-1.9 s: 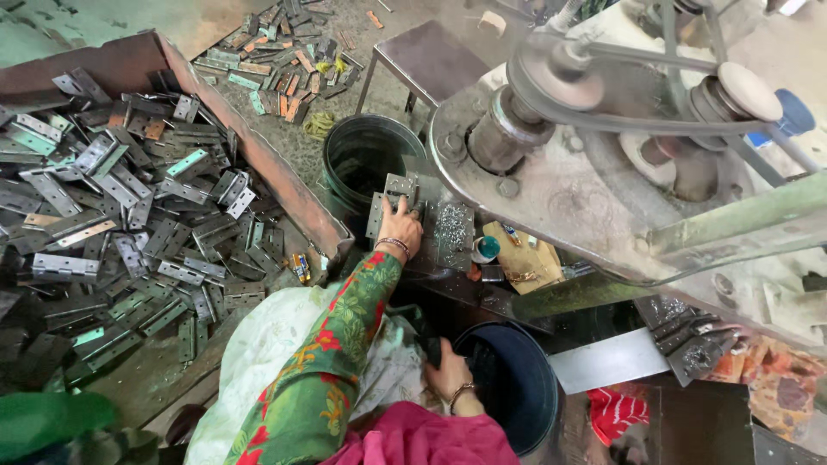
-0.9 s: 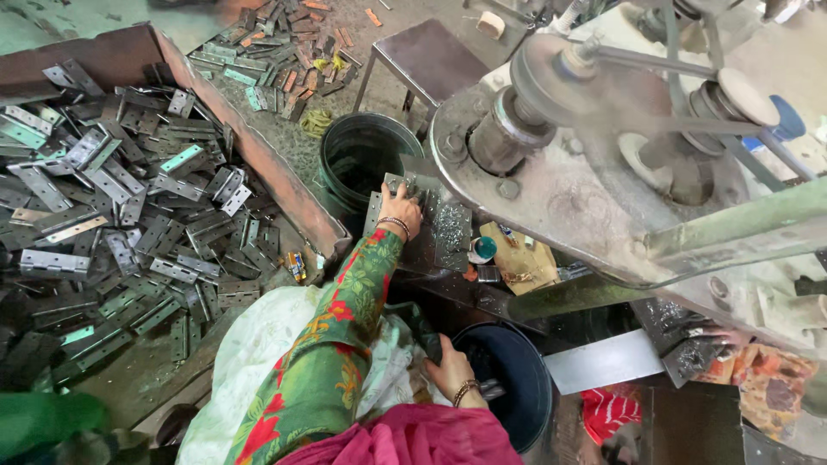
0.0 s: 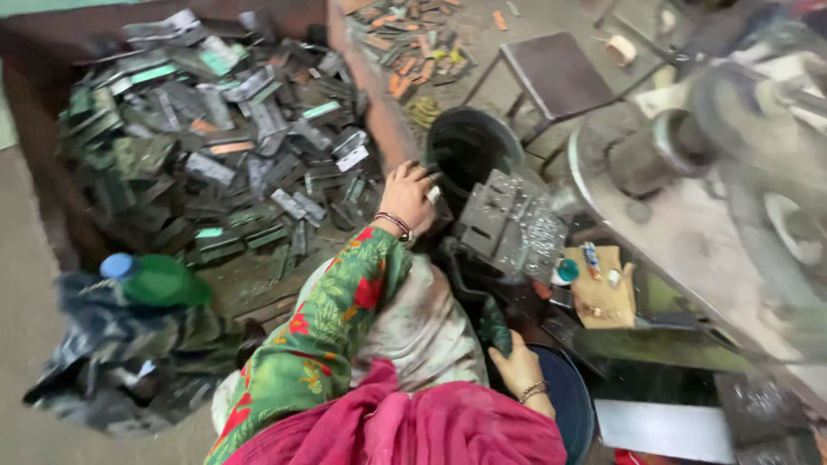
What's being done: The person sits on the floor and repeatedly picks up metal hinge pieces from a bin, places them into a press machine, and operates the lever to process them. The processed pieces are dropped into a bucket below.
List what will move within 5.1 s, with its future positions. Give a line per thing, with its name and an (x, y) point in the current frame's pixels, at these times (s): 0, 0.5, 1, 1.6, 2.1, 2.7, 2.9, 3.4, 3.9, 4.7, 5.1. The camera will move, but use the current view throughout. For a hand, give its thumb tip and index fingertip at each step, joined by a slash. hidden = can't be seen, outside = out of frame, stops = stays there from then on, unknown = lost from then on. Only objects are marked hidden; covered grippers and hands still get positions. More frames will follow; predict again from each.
cloth-wrapped lever handle: (496, 329) (508, 331) (502, 334) (498, 331) (502, 336) (501, 339) (488, 343) (494, 344) (475, 337) stops
greenish metal hinge: hidden hidden (280, 212) (450, 178) (523, 244) (520, 224) (521, 222) (527, 211) (529, 199) stops
left hand: (430, 196)/(436, 178) (289, 234)/(287, 224) (285, 228)/(287, 219) (444, 187)/(450, 166) (509, 276)/(516, 264) (510, 266)/(505, 255) (511, 265)/(504, 255) (503, 252)/(501, 245) (513, 242)/(508, 230) (509, 251)/(503, 240) (512, 256)/(505, 238)
right hand: (491, 350)/(508, 333) (502, 349)/(520, 330) (498, 355)/(515, 338) (488, 350)/(505, 334) (488, 350)/(510, 331) (488, 352)/(508, 333) (476, 360)/(497, 339) (483, 358)/(502, 337) (465, 354)/(488, 334) stops

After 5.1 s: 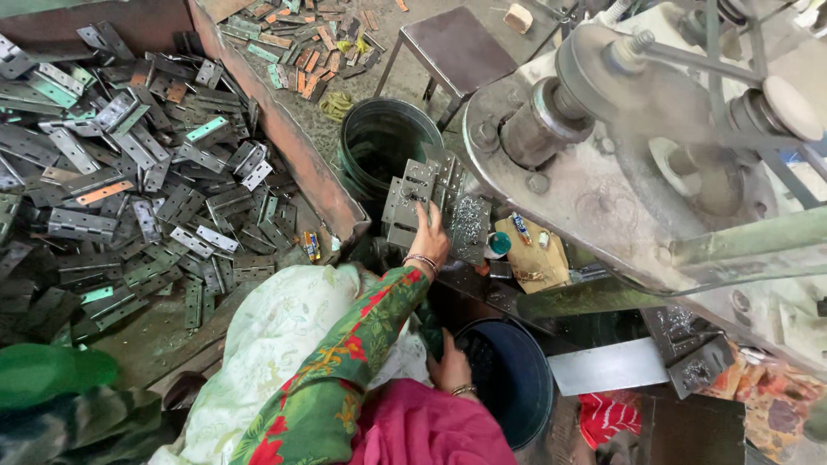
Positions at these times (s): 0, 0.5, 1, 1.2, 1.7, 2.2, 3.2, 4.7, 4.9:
cloth-wrapped lever handle: (432, 337) (439, 330) (424, 337) (438, 338) (454, 337) (445, 323) (431, 336) (428, 339) (435, 333)
greenish metal hinge: (447, 185) (439, 175) (443, 189) (438, 195) (441, 250) (467, 265) (442, 207) (438, 203) (435, 192)
left hand: (441, 245)/(430, 230) (431, 225)/(427, 219) (432, 223)/(431, 216) (431, 234)/(427, 228) (432, 273)/(432, 259) (451, 266)/(447, 257) (434, 246)/(430, 242) (435, 240)/(429, 234) (430, 224)/(425, 220)
right hand: (429, 350)/(445, 322) (433, 346)/(447, 320) (423, 351)/(437, 321) (431, 350)/(445, 327) (443, 346)/(458, 324) (474, 279)/(476, 268) (428, 352)/(446, 324) stops

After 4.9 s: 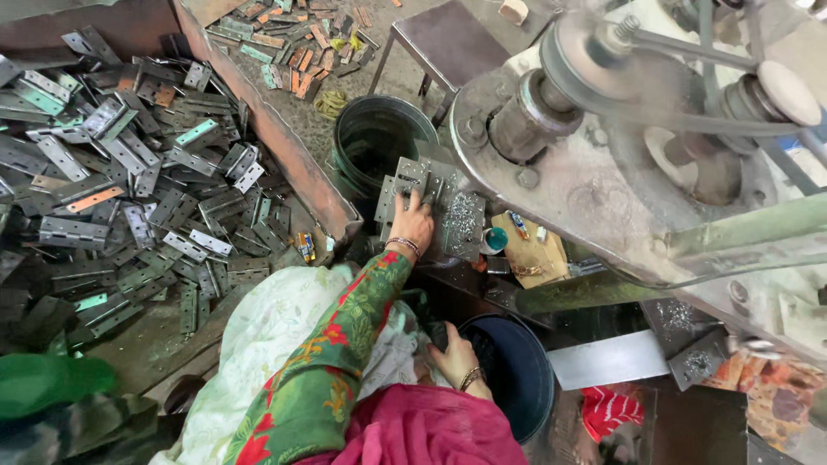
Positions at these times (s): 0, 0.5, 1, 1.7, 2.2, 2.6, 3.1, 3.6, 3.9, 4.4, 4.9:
cloth-wrapped lever handle: (435, 333) (434, 330) (452, 317) (446, 323) (445, 332) (444, 327) (442, 331) (440, 334) (423, 336) (430, 339) (435, 335)
gray metal hinge: hidden hidden hidden (177, 265) (418, 219) (437, 230) (438, 208) (442, 196) (438, 185) (436, 190) (435, 196)
left hand: (429, 224)/(424, 221) (436, 220)/(437, 212) (238, 284)/(230, 276) (200, 291)/(189, 272) (421, 230)/(414, 204) (429, 246)/(423, 237) (432, 240)/(429, 238) (433, 236)/(427, 230) (433, 230)/(429, 224) (434, 226)/(427, 220) (431, 233)/(426, 227)
right hand: (430, 351)/(446, 326) (436, 346)/(448, 315) (450, 335)/(465, 313) (446, 343)/(458, 323) (436, 345)/(453, 321) (436, 340)/(452, 318) (435, 348)/(450, 324) (434, 346)/(450, 321) (422, 351)/(439, 323) (427, 350)/(442, 324) (429, 350)/(445, 325)

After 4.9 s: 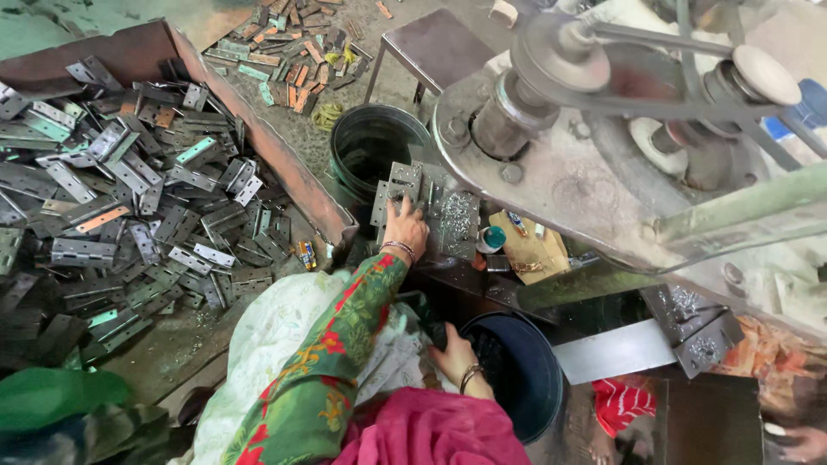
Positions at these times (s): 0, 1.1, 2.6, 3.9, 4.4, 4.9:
cloth-wrapped lever handle: (435, 333) (446, 321) (445, 332) (452, 315) (452, 317) (442, 318)
gray metal hinge: (425, 195) (457, 261) (430, 201) (347, 190) hidden hidden
dark gray metal hinge: hidden hidden hidden hidden (195, 288) (239, 217)
left hand: (424, 232)/(419, 226) (436, 259)/(437, 251) (424, 229)/(421, 224) (359, 207)/(352, 192) (216, 299)/(198, 284) (247, 235)/(237, 208)
right hand: (430, 349)/(445, 323) (476, 270)/(480, 256) (437, 348)/(450, 325) (449, 336)/(461, 314) (450, 340)/(462, 315) (439, 338)/(453, 315)

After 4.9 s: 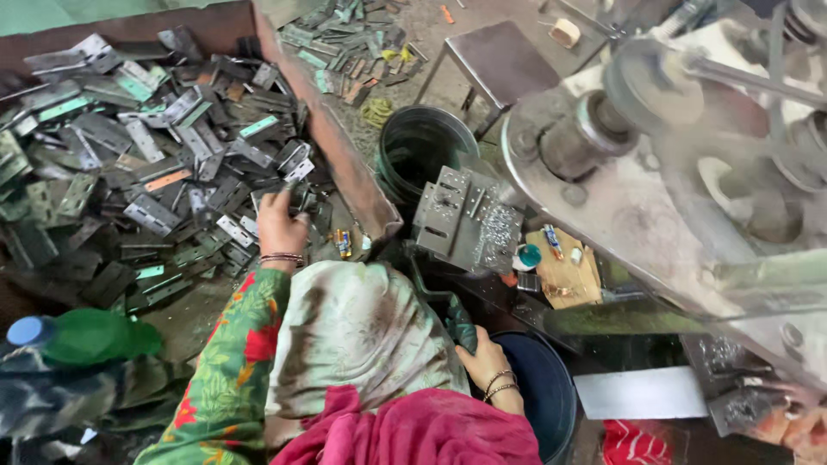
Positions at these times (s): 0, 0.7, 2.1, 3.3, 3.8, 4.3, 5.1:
cloth-wrapped lever handle: (463, 328) (463, 334) (445, 340) (451, 343) (443, 346) (452, 341) (459, 342)
dark gray metal hinge: (292, 198) (467, 240) (471, 205) (477, 184) (473, 202) (469, 203) (455, 249)
left hand: (296, 215)/(292, 188) (466, 258)/(454, 247) (458, 248)/(455, 243) (462, 223)/(458, 217) (463, 221)/(460, 215) (462, 224)/(459, 218) (451, 270)/(448, 264)
right hand: (459, 347)/(474, 327) (456, 346)/(476, 323) (434, 349)/(452, 325) (441, 350)/(457, 331) (440, 354)/(457, 333) (446, 356)/(460, 339) (452, 354)/(468, 337)

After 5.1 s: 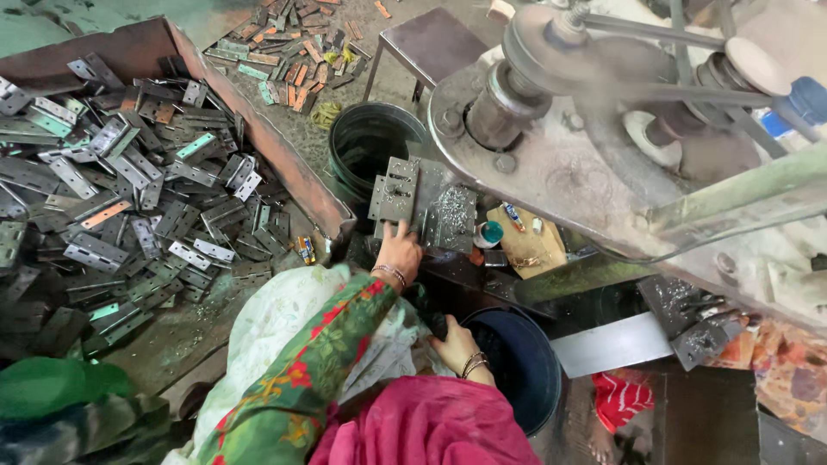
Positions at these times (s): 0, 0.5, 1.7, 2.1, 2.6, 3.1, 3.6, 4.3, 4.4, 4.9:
cloth-wrapped lever handle: (437, 325) (444, 318) (431, 327) (431, 333) (422, 330) (420, 329) (438, 311) (447, 312) (447, 313) (431, 310)
dark gray metal hinge: (416, 235) (421, 246) (421, 211) (420, 208) (421, 195) (423, 184) (343, 181) hidden hidden hidden
small steel hinge: hidden hidden hidden hidden hidden hidden hidden (228, 265) (224, 263) (296, 201)
left hand: (415, 256)/(412, 251) (425, 269)/(422, 260) (422, 236)/(415, 233) (418, 232)/(415, 226) (419, 226)/(417, 222) (419, 212)/(417, 207) (343, 201)/(345, 183) (248, 276)/(230, 261) (252, 269)/(231, 260) (294, 221)/(297, 199)
right hand: (430, 338)/(444, 318) (439, 321)/(453, 303) (428, 344)/(442, 313) (430, 343)/(444, 312) (418, 343)/(433, 316) (412, 340)/(430, 314) (437, 329)/(450, 309) (441, 328)/(455, 304) (444, 330)/(458, 306) (429, 329)/(443, 309)

